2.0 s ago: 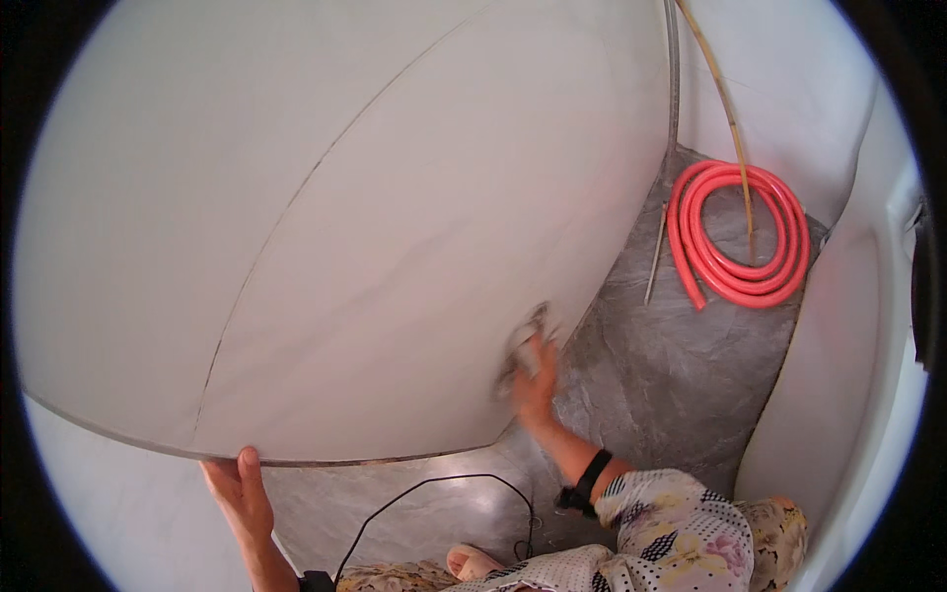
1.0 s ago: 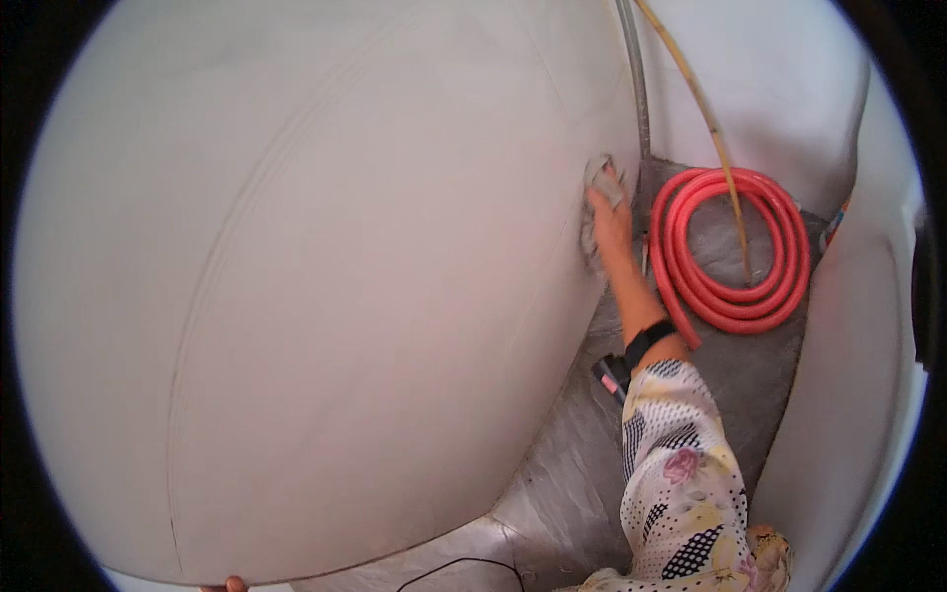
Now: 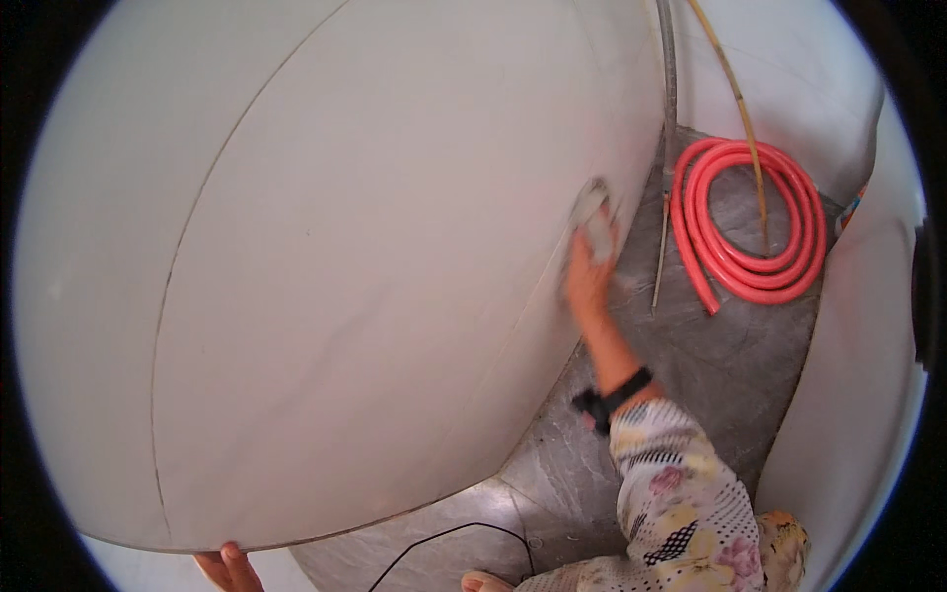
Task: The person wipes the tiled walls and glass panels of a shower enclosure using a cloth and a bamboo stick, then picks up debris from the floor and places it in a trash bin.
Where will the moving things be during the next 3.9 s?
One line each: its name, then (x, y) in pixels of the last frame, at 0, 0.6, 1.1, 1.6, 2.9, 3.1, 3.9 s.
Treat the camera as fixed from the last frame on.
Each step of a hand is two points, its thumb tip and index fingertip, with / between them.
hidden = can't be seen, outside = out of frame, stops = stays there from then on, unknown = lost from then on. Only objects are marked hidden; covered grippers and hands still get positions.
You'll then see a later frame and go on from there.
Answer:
grey cleaning cloth: (593, 222) (617, 160) (598, 141) (409, 456) (433, 148) (335, 262) (420, 490)
left hand: (227, 538)/(199, 506) (241, 527)/(222, 498) (239, 533)/(222, 510) (243, 532)/(213, 487) (261, 546)/(215, 491) (259, 549)/(205, 495) (245, 551)/(208, 496)
right hand: (576, 243)/(594, 219) (595, 176)/(609, 154) (596, 153)/(609, 126) (398, 490)/(367, 459) (394, 189)/(417, 114) (328, 283)/(314, 213) (415, 500)/(411, 498)

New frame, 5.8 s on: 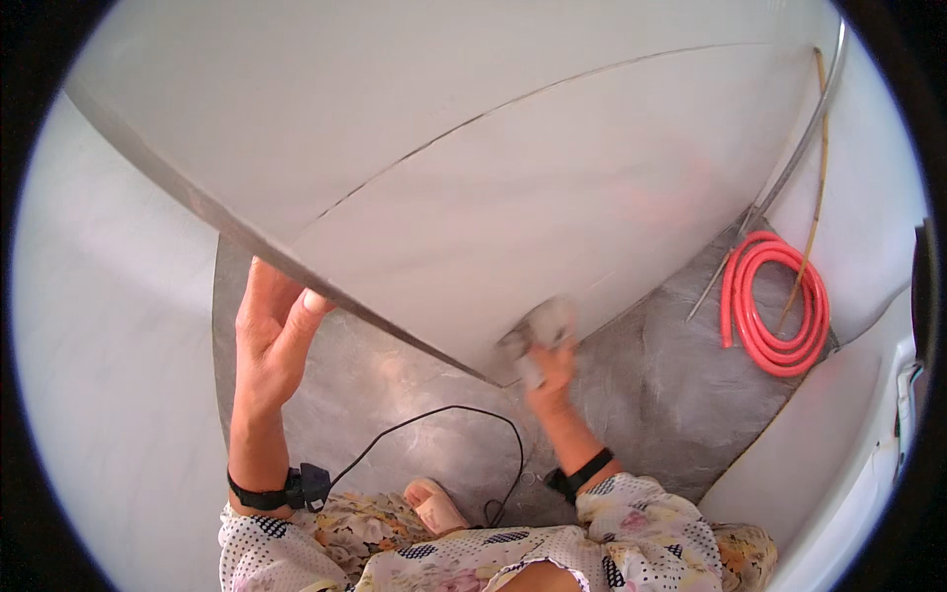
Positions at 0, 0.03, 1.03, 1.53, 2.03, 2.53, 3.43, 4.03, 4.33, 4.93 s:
grey cleaning cloth: (539, 333) (556, 320) (505, 375) (489, 384) (682, 234) (680, 215) (553, 175) (702, 198) (541, 342) (658, 282)
left hand: (324, 289)/(306, 232) (326, 287)/(307, 230) (325, 308)/(304, 236) (297, 344)/(272, 281) (315, 344)/(285, 269) (326, 341)/(297, 265) (344, 351)/(301, 249) (331, 353)/(302, 276) (335, 343)/(292, 271) (303, 346)/(276, 293)
right hand: (547, 347)/(556, 317) (562, 339)/(572, 308) (493, 389)/(499, 370) (466, 411)/(468, 407) (669, 226)/(680, 218) (649, 203)/(675, 188) (489, 238)/(491, 209) (697, 157)/(716, 144) (550, 341)/(572, 328) (671, 259)/(679, 259)

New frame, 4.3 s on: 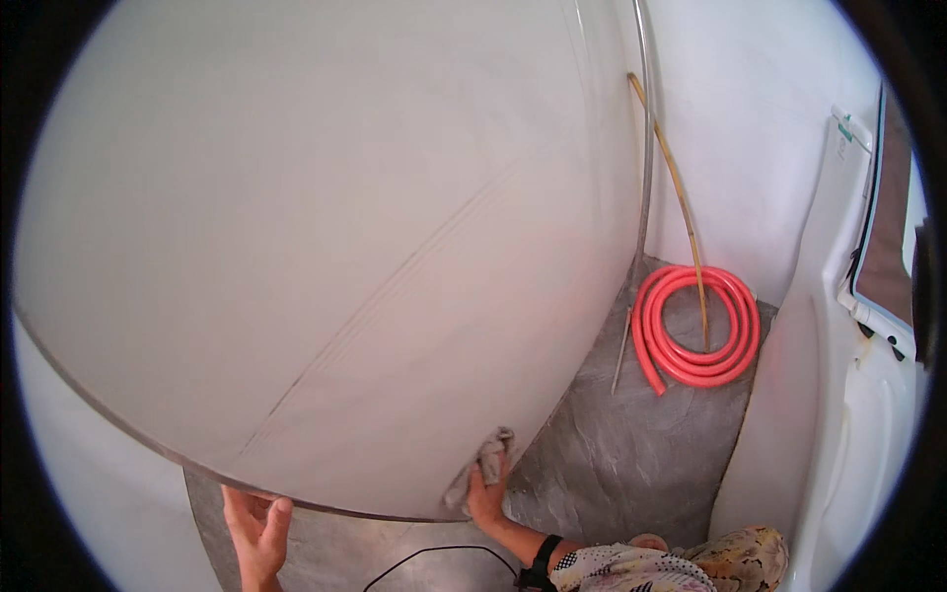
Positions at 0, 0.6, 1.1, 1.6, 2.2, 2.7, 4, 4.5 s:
grey cleaning cloth: (484, 463) (574, 372) (562, 306) (591, 258) (517, 453) (595, 339) (561, 357) (558, 349)
left hand: (291, 497)/(252, 453) (272, 504)/(245, 469) (264, 507)/(239, 480) (248, 529)/(218, 493) (248, 524)/(219, 496) (264, 464)/(229, 433) (366, 402)/(323, 375) (367, 407)/(324, 377)
right hand: (491, 460)/(508, 442) (577, 347)/(587, 343) (528, 332)/(549, 311) (591, 251)/(596, 252) (516, 447)/(527, 436) (590, 339)/(594, 336) (554, 357)/(564, 345) (548, 360)/(563, 339)

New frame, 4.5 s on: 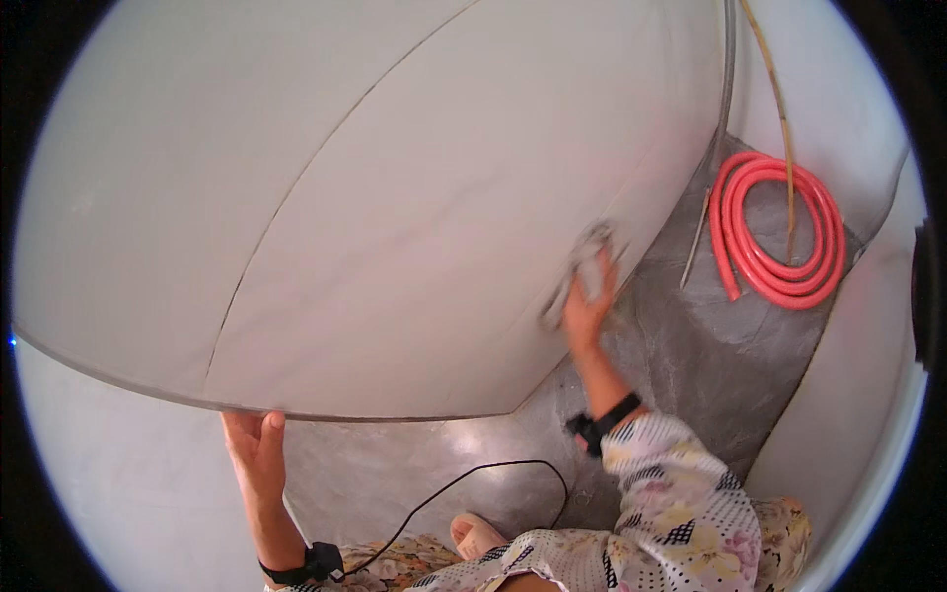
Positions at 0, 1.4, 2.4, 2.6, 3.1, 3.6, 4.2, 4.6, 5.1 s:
grey cleaning cloth: (584, 271) (554, 371) (503, 400) (509, 396) (459, 390) (626, 267) (578, 381) (532, 459) (504, 428)
left hand: (274, 409)/(238, 366) (268, 411)/(238, 370) (281, 402)/(253, 362) (261, 412)/(233, 373) (266, 410)/(231, 368) (259, 412)/(236, 383) (242, 424)/(220, 388) (342, 587)/(321, 529) (390, 554)/(403, 525)
right hand: (571, 285)/(593, 257) (550, 354)/(570, 344) (482, 425)/(478, 413) (490, 420)/(486, 398) (442, 414)/(432, 403) (621, 284)/(631, 255) (563, 396)/(566, 375) (527, 461)/(514, 453) (496, 437)/(496, 430)

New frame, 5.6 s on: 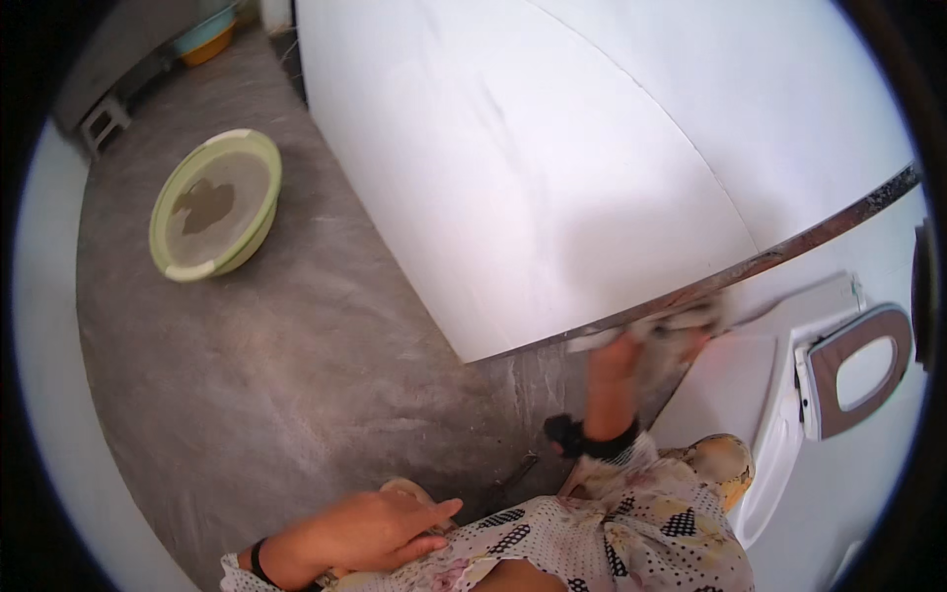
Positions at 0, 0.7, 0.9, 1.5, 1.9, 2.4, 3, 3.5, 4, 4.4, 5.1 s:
grey cleaning cloth: (666, 329) (662, 355) (650, 347) (637, 288) (600, 256) (515, 393) (576, 374) (628, 412) (513, 417) (632, 364) (512, 370)
left hand: (439, 545)/(453, 505) (511, 425)/(497, 405) (496, 456)/(477, 434) (536, 443)/(519, 429) (551, 444)/(527, 428) (524, 465)/(494, 447) (464, 429)/(472, 401) (421, 421)/(440, 410) (423, 453)/(443, 430) (429, 451)/(421, 426) (474, 510)/(473, 476)
right hand: (601, 318)/(633, 299) (657, 351)/(668, 341) (636, 345)/(649, 334) (616, 295)/(623, 279) (584, 268)/(586, 253) (485, 418)/(473, 410) (548, 389)/(550, 375) (624, 416)/(634, 401) (489, 433)/(489, 417) (623, 374)/(634, 357) (482, 386)/(478, 367)

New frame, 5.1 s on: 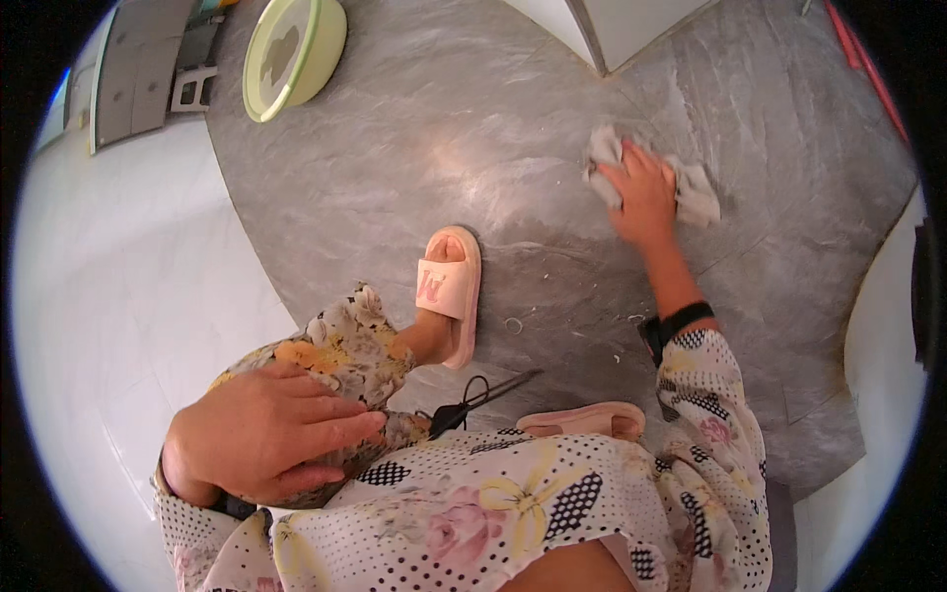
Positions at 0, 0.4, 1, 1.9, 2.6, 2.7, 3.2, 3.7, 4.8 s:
grey cleaning cloth: (645, 176) (616, 311) (604, 344) (604, 344) (604, 344) (604, 344) (604, 344) (604, 344) (660, 301)
small thin ring of debris: (513, 327) (513, 327) (537, 312) (587, 280) (741, 263) (729, 256) (740, 247) hidden hidden
left hand: (341, 481)/(378, 427) (324, 466)/(358, 427) (297, 456)/(322, 428) (317, 438)/(351, 406) (317, 451)/(350, 423) (316, 442)/(353, 411) (288, 446)/(313, 398) (283, 382)/(299, 380) (291, 401)/(320, 359)
right hand: (617, 197)/(606, 166) (601, 325)/(603, 300) (538, 328)/(538, 324) (597, 262)/(604, 252) (751, 262)/(752, 228) (737, 257)/(744, 223) (728, 233)/(727, 215) unknown

